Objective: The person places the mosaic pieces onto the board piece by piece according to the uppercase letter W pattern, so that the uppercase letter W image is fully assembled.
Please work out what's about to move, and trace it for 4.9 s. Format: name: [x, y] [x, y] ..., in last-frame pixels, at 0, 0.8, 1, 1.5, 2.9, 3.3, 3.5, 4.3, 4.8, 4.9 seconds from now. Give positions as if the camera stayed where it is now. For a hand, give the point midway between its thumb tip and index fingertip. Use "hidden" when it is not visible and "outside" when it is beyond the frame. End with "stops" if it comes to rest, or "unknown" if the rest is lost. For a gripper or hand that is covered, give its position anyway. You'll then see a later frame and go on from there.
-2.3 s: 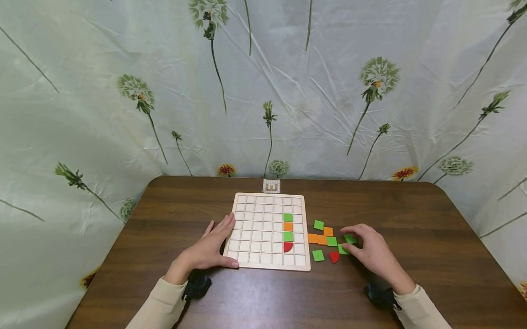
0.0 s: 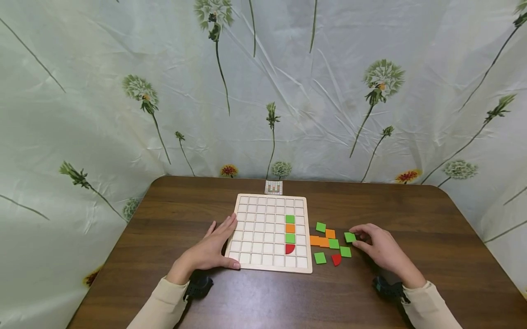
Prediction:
green square tile: [350, 237] [329, 238] [321, 238] [307, 240] [284, 247] [281, 247] stops
right hand: [350, 239] [328, 241] [322, 242] [306, 243] [282, 250] [280, 251] [279, 251] [282, 252] [307, 246] [314, 246]

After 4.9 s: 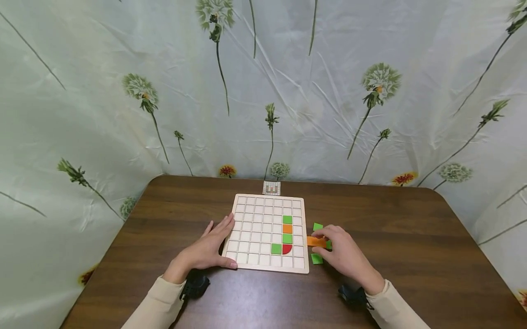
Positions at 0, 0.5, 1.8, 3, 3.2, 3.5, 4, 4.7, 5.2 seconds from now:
right hand: [311, 246] [331, 246] [341, 255] [342, 255] [339, 253] [333, 243] [329, 234] stops

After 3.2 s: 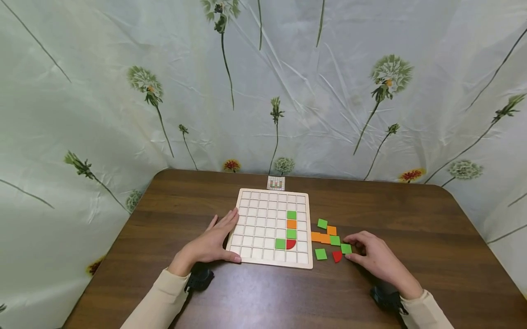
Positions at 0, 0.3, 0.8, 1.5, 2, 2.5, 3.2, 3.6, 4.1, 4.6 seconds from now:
orange square tile: [332, 230] [332, 230] [332, 229] [334, 227] [332, 225] [318, 226] [298, 232] [288, 236] [280, 239] [275, 241]
right hand: [343, 250] [337, 239] [333, 230] [335, 230] [332, 229] [317, 230] [296, 236] [286, 240] [278, 243] [274, 244]

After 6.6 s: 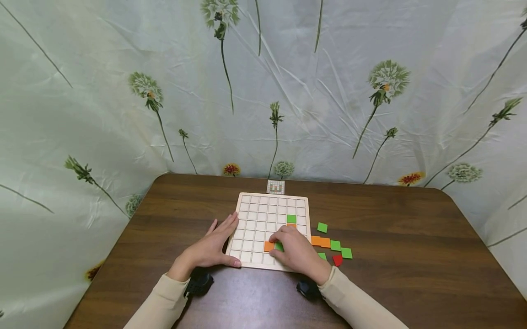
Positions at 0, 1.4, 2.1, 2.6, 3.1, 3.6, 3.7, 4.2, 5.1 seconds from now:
green square tile: [323, 228] [323, 228] [323, 228] [323, 228] [322, 227] [322, 224] [320, 224] [305, 226] [282, 232]
right hand: [268, 249] [310, 236] [326, 228] [323, 228] [321, 230] [320, 228] [318, 228] [302, 230] [279, 236]

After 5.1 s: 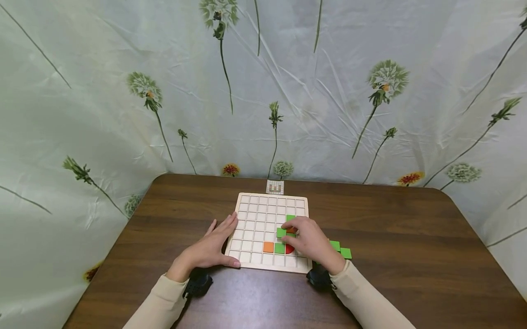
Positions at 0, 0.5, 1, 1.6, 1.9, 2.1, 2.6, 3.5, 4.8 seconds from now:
green square tile: [282, 232] [275, 235] [271, 236] stops
right hand: [278, 236] [271, 237] [268, 238] [267, 238] [272, 236] [279, 235] [301, 235] [324, 242] [326, 244]

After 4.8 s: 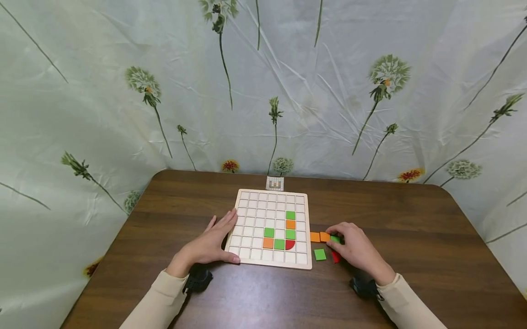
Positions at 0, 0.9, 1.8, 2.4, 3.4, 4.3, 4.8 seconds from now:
orange square tile: [325, 237] [320, 232] [306, 228] [296, 226] [276, 223] [271, 222] [270, 222]
right hand: [326, 240] [321, 236] [306, 231] [294, 231] [275, 225] [270, 223] [269, 223]

